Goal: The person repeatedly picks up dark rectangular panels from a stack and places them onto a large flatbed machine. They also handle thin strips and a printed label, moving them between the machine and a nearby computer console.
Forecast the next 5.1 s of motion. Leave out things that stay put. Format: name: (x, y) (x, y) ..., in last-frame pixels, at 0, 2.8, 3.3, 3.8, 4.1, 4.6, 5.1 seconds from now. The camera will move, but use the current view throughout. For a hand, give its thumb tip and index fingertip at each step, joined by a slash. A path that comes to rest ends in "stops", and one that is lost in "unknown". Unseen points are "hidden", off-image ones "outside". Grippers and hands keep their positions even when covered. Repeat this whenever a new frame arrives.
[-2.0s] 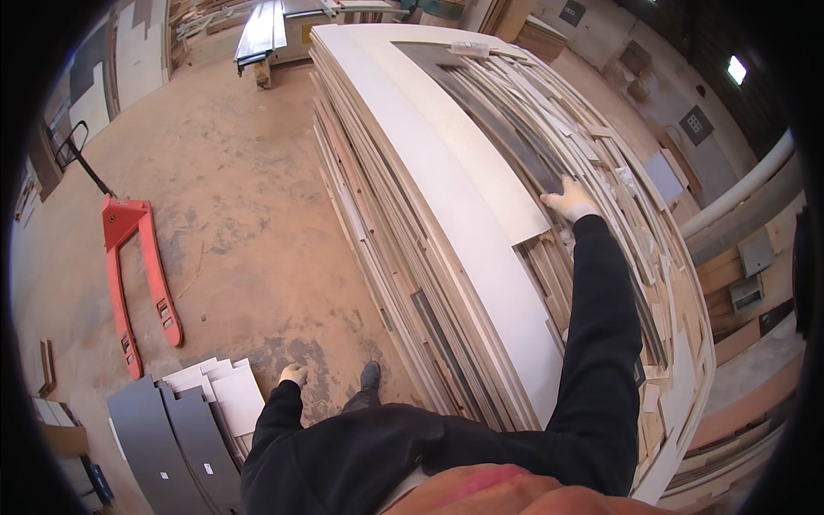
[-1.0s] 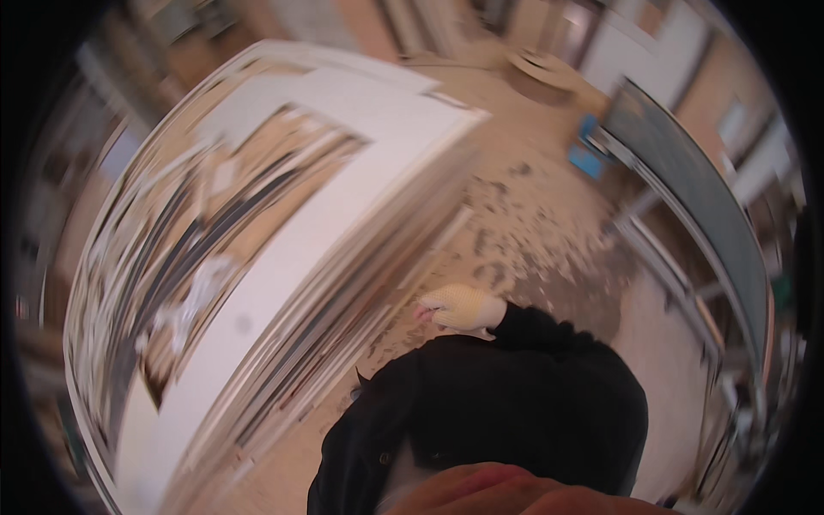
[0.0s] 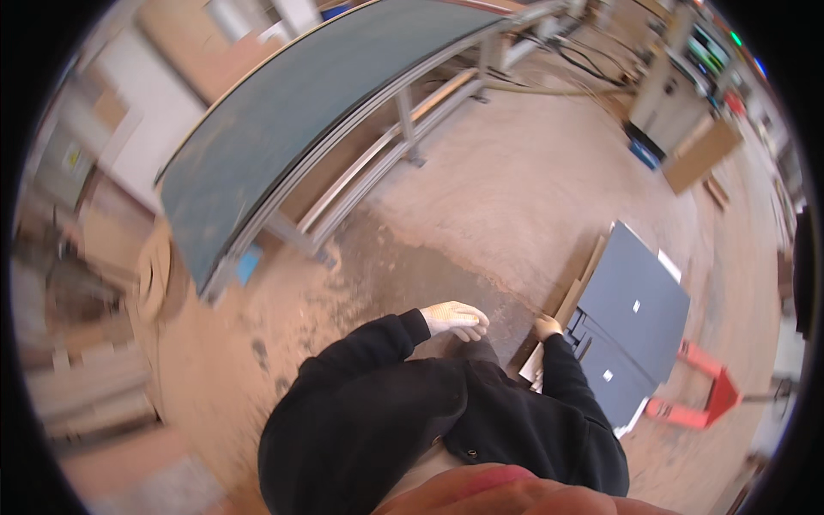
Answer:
yellow air blow gun: hidden hidden (670, 19) (670, 19) (680, 29) (602, 26) (589, 33)

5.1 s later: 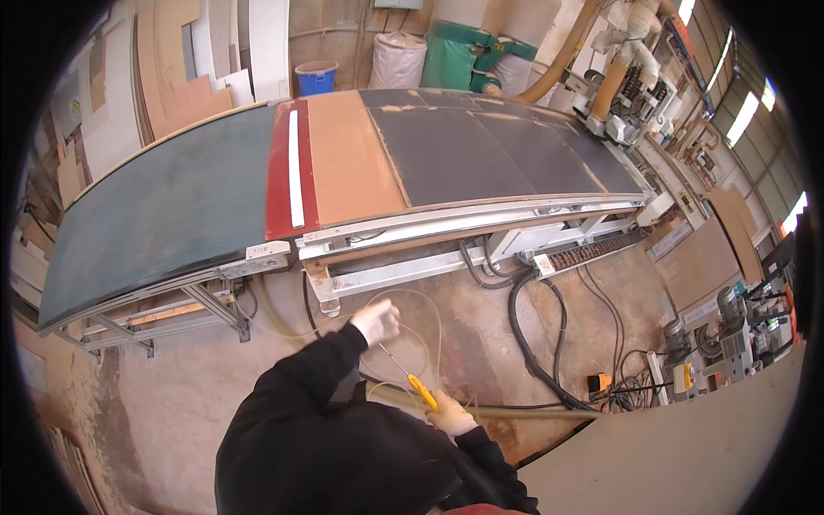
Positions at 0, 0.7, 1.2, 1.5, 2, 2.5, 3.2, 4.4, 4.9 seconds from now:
yellow air blow gun: (422, 393) (431, 275) (451, 279) (472, 287) (520, 264) (565, 258) (530, 266) (496, 383) (389, 433)
long white board strip: (295, 167) (298, 154) (372, 145) (381, 147) stops
left hand: (385, 301)/(393, 312) (306, 216)/(295, 206) (397, 212)/(387, 198) (404, 210)/(396, 197) (373, 215)/(371, 203) (304, 250)/(300, 247) (310, 291)/(309, 286) (340, 336)/(346, 333) (301, 367)/(307, 365)
right hand: (426, 415)/(433, 401) (423, 293)/(429, 295) (438, 290)/(437, 297) (456, 300)/(457, 301) (508, 267)/(505, 276) (554, 257)/(548, 267) (517, 270)/(514, 277) (479, 383)/(477, 384) (377, 443)/(377, 442)

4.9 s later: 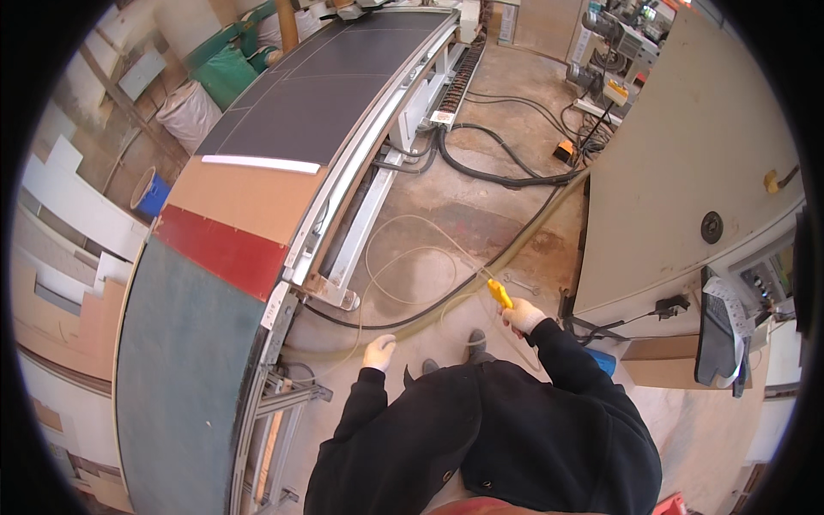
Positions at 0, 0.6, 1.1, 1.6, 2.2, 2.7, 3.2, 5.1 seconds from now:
yellow air blow gun: (500, 295) (533, 356) (527, 346) (486, 327) (401, 128) (439, 88) (444, 85) (760, 193)
long paper strip of printed labels: (729, 313) (729, 313) (729, 313) (729, 313) (729, 313) (729, 313) (729, 313) (647, 273)
left hand: (392, 343)/(393, 339) (421, 304)/(422, 303) (544, 345)/(540, 342) (503, 320)/(498, 324) (409, 135)/(400, 140) (446, 94)/(435, 96) (453, 92)/(449, 94) (672, 193)/(661, 195)
right hand: (501, 313)/(499, 314) (540, 376)/(535, 377) (593, 270)/(589, 263) (567, 183)/(563, 158) (611, 379)/(605, 367) (635, 351)/(629, 335) (627, 317)/(622, 314) (657, 269)/(664, 253)

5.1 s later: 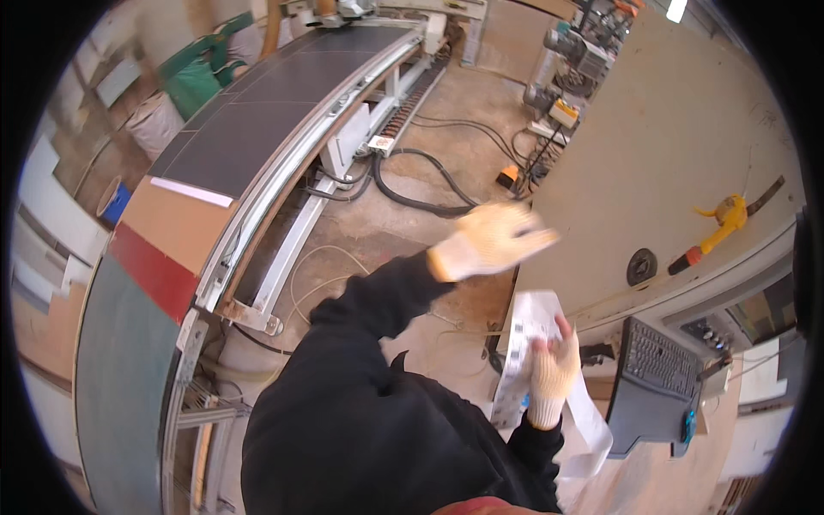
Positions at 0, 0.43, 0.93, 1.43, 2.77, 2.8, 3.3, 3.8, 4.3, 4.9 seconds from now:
long paper strip of printed labels: (533, 332) (309, 227) (272, 191) (284, 156) (253, 170) (255, 172) (266, 175) (259, 173) (250, 141) (264, 164)
small white label sticker: hidden hidden hidden hidden (240, 107) (237, 107) (211, 121) stops
left hand: (545, 241)/(531, 242) (296, 211)/(307, 211) (237, 169)/(250, 163) (275, 145)/(281, 144) (235, 166)/(240, 176) (238, 166)/(241, 178) (245, 162)/(246, 164) (243, 165)/(248, 168) (241, 137)/(243, 137) (259, 157)/(260, 158)
right hand: (534, 334)/(551, 313) (310, 232)/(313, 210) (302, 211)/(300, 193) (291, 144)/(282, 135) (244, 103)/(245, 104) (239, 103)/(240, 104) (211, 118)/(214, 114) (220, 142)/(217, 146) (255, 125)/(246, 129) (268, 137)/(264, 141)

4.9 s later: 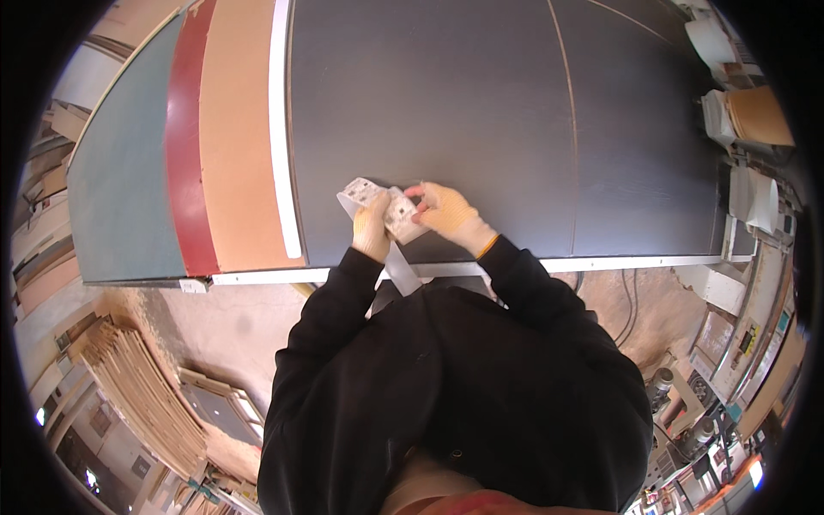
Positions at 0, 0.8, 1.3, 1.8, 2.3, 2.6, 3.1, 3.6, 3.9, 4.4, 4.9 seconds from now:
long paper strip of printed labels: (384, 209) (388, 222) (372, 239) (402, 258) (496, 259) (491, 270) (523, 270) (563, 266) (595, 192) (544, 160) (556, 168)
small white label sticker: hidden (428, 226) (446, 139) (477, 146) stops
small white label sticker: hidden hidden hidden (415, 276) (570, 213) (630, 182) stops
small white label sticker: hidden hidden hidden hidden hidden hidden hidden hidden (642, 210) (629, 29) (628, 11)
left hand: (385, 198)/(390, 195) (375, 197)/(377, 210) (357, 226)/(360, 223) (407, 242)/(420, 240) (488, 248)/(482, 258) (491, 264)/(487, 270) (527, 267)/(523, 268) (557, 234)/(563, 230) (589, 158)/(588, 158) (537, 146)/(527, 147) (552, 154)/(545, 161)
right hand: (416, 216)/(410, 203) (429, 216)/(429, 212) (442, 162)/(451, 131) (419, 273)/(417, 251) (572, 214)/(572, 211) (629, 181)/(639, 180) (595, 196)/(598, 190) (583, 274)/(575, 249) (614, 197)/(608, 186) (622, 30)/(620, 30) (611, 15)/(619, 10)

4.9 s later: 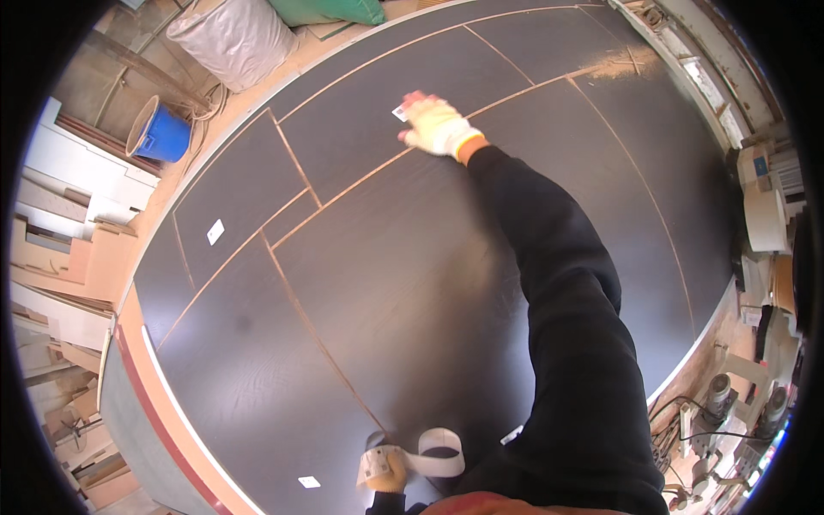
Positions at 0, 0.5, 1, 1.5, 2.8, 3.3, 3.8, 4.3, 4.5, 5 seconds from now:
long paper strip of printed labels: (409, 460) (396, 429) outside outside outside outside outside outside outside outside
left hand: (397, 450)/(398, 452) (400, 426)/(402, 423) outside outside outside outside outside outside outside outside
right hand: (399, 133)/(408, 105) (399, 426)/(382, 406) outside outside outside outside outside outside outside unknown

